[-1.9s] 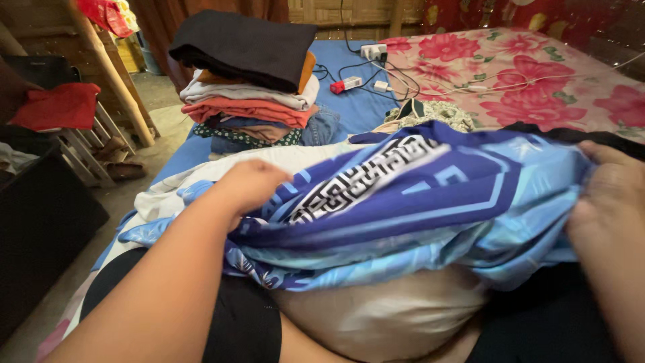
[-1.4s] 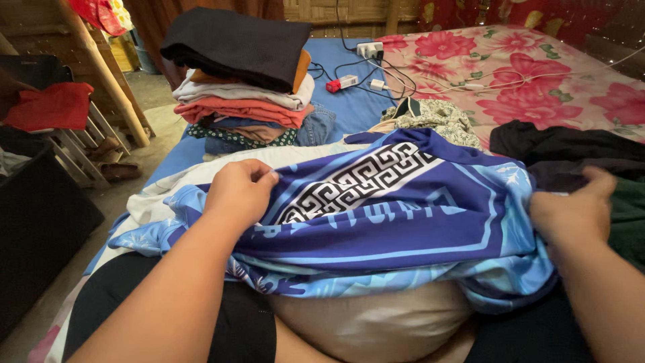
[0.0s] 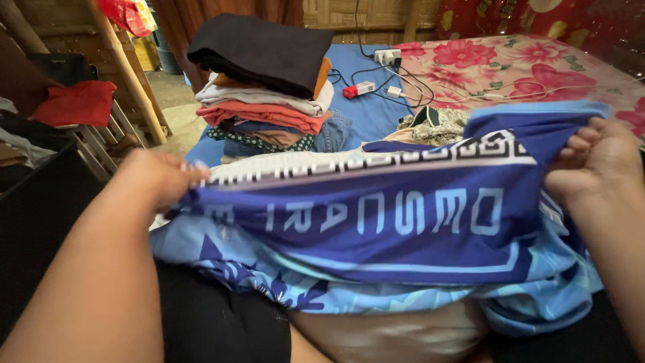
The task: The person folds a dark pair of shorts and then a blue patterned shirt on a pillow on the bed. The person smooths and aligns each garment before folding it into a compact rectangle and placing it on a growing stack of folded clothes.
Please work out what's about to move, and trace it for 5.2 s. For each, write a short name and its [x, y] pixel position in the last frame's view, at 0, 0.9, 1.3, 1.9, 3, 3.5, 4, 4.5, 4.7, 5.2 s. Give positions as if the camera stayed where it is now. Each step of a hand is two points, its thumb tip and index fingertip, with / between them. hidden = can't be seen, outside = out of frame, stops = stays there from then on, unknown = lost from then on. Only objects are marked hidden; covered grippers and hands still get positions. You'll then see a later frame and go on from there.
blue snowflake-patterned shirt: [383, 232] [380, 200] [386, 200] [375, 162] [395, 180] [390, 132] [349, 141] [373, 163] [372, 180] [362, 174]
left hand: [211, 175]/[195, 187] [226, 137]/[202, 124] [223, 230]/[201, 226] [116, 90]/[129, 91] [233, 161]/[242, 166] [245, 122]/[260, 117] [131, 119]/[145, 125] [120, 141]/[139, 150] [137, 169]/[159, 193] [160, 174]/[166, 177]
right hand: [592, 114]/[603, 131] [494, 110]/[506, 87] [539, 207]/[538, 216] [634, 100]/[559, 118] [528, 139]/[496, 142] [493, 103]/[469, 103] [458, 168]/[475, 155] [597, 173]/[618, 158] [608, 191]/[636, 162] [536, 197]/[543, 191]

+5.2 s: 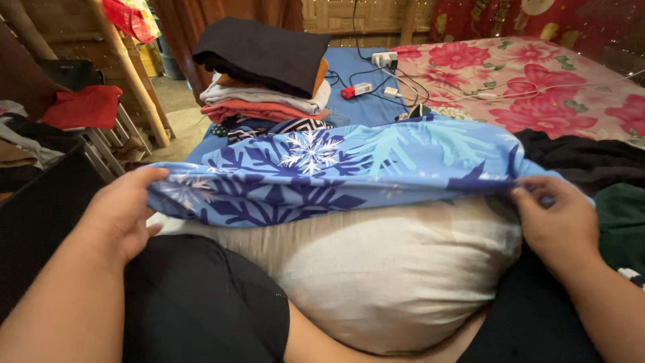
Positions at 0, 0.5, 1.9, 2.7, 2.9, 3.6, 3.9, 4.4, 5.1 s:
blue snowflake-patterned shirt: [353, 169] [351, 182] [335, 194] [381, 207] [367, 203] [365, 204] [369, 206] [361, 202] [357, 200]
left hand: [162, 170]/[167, 175] [163, 201]/[172, 186] [416, 196]/[409, 178] [615, 310]/[614, 294] [617, 309]/[618, 287] [487, 253]/[481, 210] [547, 290]/[567, 252] outside/[644, 320] [644, 320]/outside
right hand: [515, 191]/[523, 185] [511, 198]/[525, 185] [601, 224]/[615, 213] [616, 206]/[610, 199] [559, 213]/[553, 216] [636, 234]/[607, 238] [621, 264]/[603, 293] outside outside

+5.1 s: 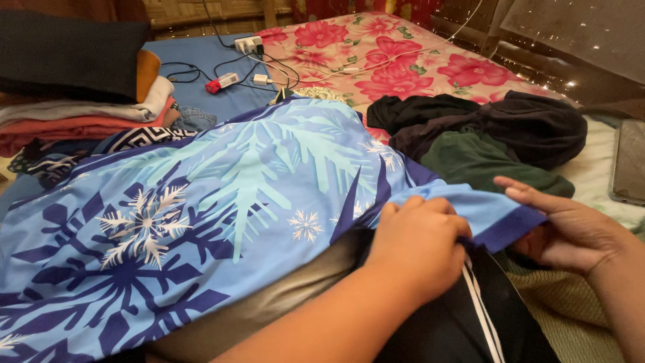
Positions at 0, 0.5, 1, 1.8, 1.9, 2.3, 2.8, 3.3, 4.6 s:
blue snowflake-patterned shirt: [222, 207] [222, 208] [220, 206] [231, 201] [229, 206] [213, 206] [232, 197] [228, 196] [220, 178]
left hand: [462, 253]/[465, 239] [427, 177]/[422, 157] [431, 163]/[431, 148] [360, 167]/[324, 145] [370, 196]/[344, 160] [308, 230]/[303, 197] [110, 352]/[109, 292] outside outside
right hand: [521, 194]/[504, 190] [509, 143]/[497, 140] [459, 135]/[472, 129] [434, 147]/[443, 133] [436, 163]/[443, 154] [407, 175]/[411, 167] [398, 184]/[413, 157] [406, 181]/[422, 146] [427, 178]/[424, 150]

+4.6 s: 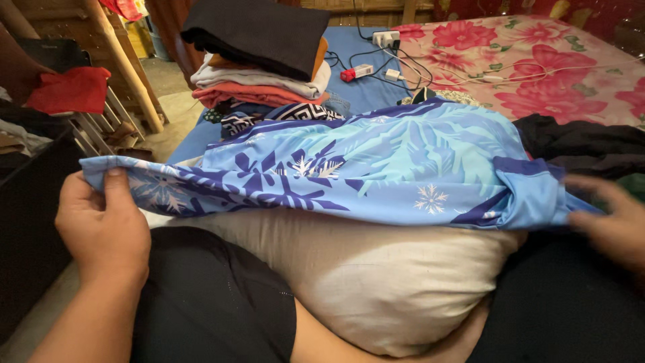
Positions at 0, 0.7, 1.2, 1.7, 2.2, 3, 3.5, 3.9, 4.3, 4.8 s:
blue snowflake-patterned shirt: [363, 166] [362, 170] [361, 160] [357, 156] [354, 155] [358, 149] [360, 153] [360, 154] [354, 153] [364, 152]
left hand: [115, 166]/[117, 173] [109, 177]/[115, 181] [112, 151]/[120, 159] [158, 146]/[154, 155] [154, 170]/[162, 180] [185, 203]/[158, 177] [184, 211]/[180, 208] [234, 182]/[229, 199] [227, 192]/[225, 193] [227, 185]/[179, 185]
right hand: [570, 221]/[572, 188] [579, 178]/[570, 171] [585, 108]/[600, 97] [513, 92]/[544, 63] [569, 152]/[561, 152] [574, 171]/[592, 165] [543, 175]/[518, 188] [568, 194]/[538, 194] [576, 189]/[569, 199] [587, 169]/[548, 186]

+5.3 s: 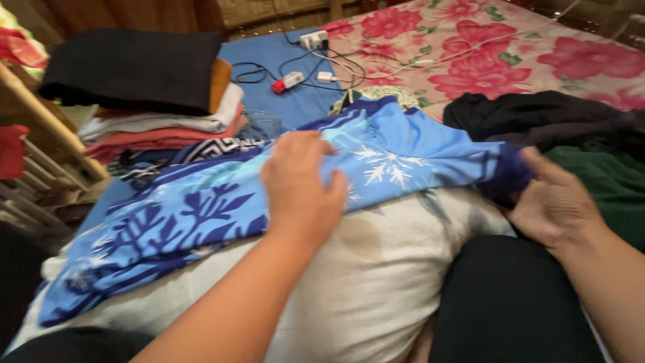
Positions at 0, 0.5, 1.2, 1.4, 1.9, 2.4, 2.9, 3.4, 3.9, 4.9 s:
blue snowflake-patterned shirt: [264, 187] [299, 156] [342, 174] [346, 176] [362, 174] [361, 177] [355, 169] [291, 170] [284, 183] [281, 184]
left hand: [337, 173]/[329, 150] [394, 123]/[366, 113] [348, 122]/[328, 109] [344, 121]/[326, 110] [391, 107]/[382, 95] [385, 110]/[374, 103] [390, 80]/[379, 70] [382, 127]/[350, 111] [383, 216]/[366, 162] [92, 272]/[86, 260]
right hand: [525, 154]/[493, 151] [516, 165]/[522, 151] [505, 194]/[505, 166] [515, 180]/[528, 156] [503, 172]/[491, 186] [507, 159]/[506, 150] [497, 165]/[507, 156] [488, 175]/[487, 174] [514, 181]/[521, 168] [487, 167]/[454, 181]

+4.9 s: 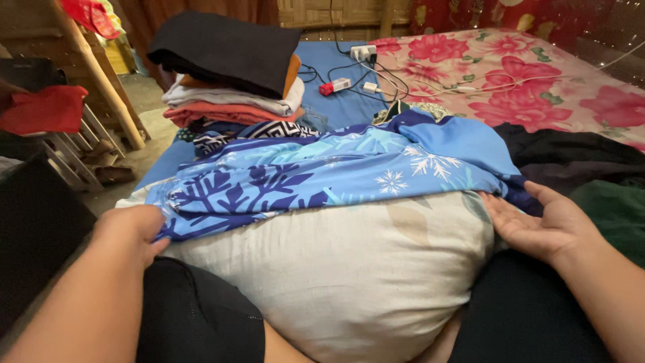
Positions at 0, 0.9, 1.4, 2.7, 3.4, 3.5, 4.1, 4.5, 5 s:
blue snowflake-patterned shirt: [338, 169] [322, 169] [302, 167] [314, 163] [327, 165] [330, 165] [337, 168] stops
left hand: [163, 217]/[157, 206] [144, 227]/[118, 248] [119, 224]/[113, 205] [273, 213]/[272, 205] [213, 194]/[196, 176] [210, 207]/[187, 187] [166, 223]/[154, 235] [146, 188]/[160, 191] [166, 205]/[170, 187]
right hand: [526, 185]/[492, 195] [357, 187]/[365, 171] [302, 160]/[306, 157] [328, 192]/[328, 177] [360, 178]/[357, 154] [361, 176]/[360, 151] [527, 192]/[522, 194] [516, 163]/[507, 173] [504, 175]/[504, 172]

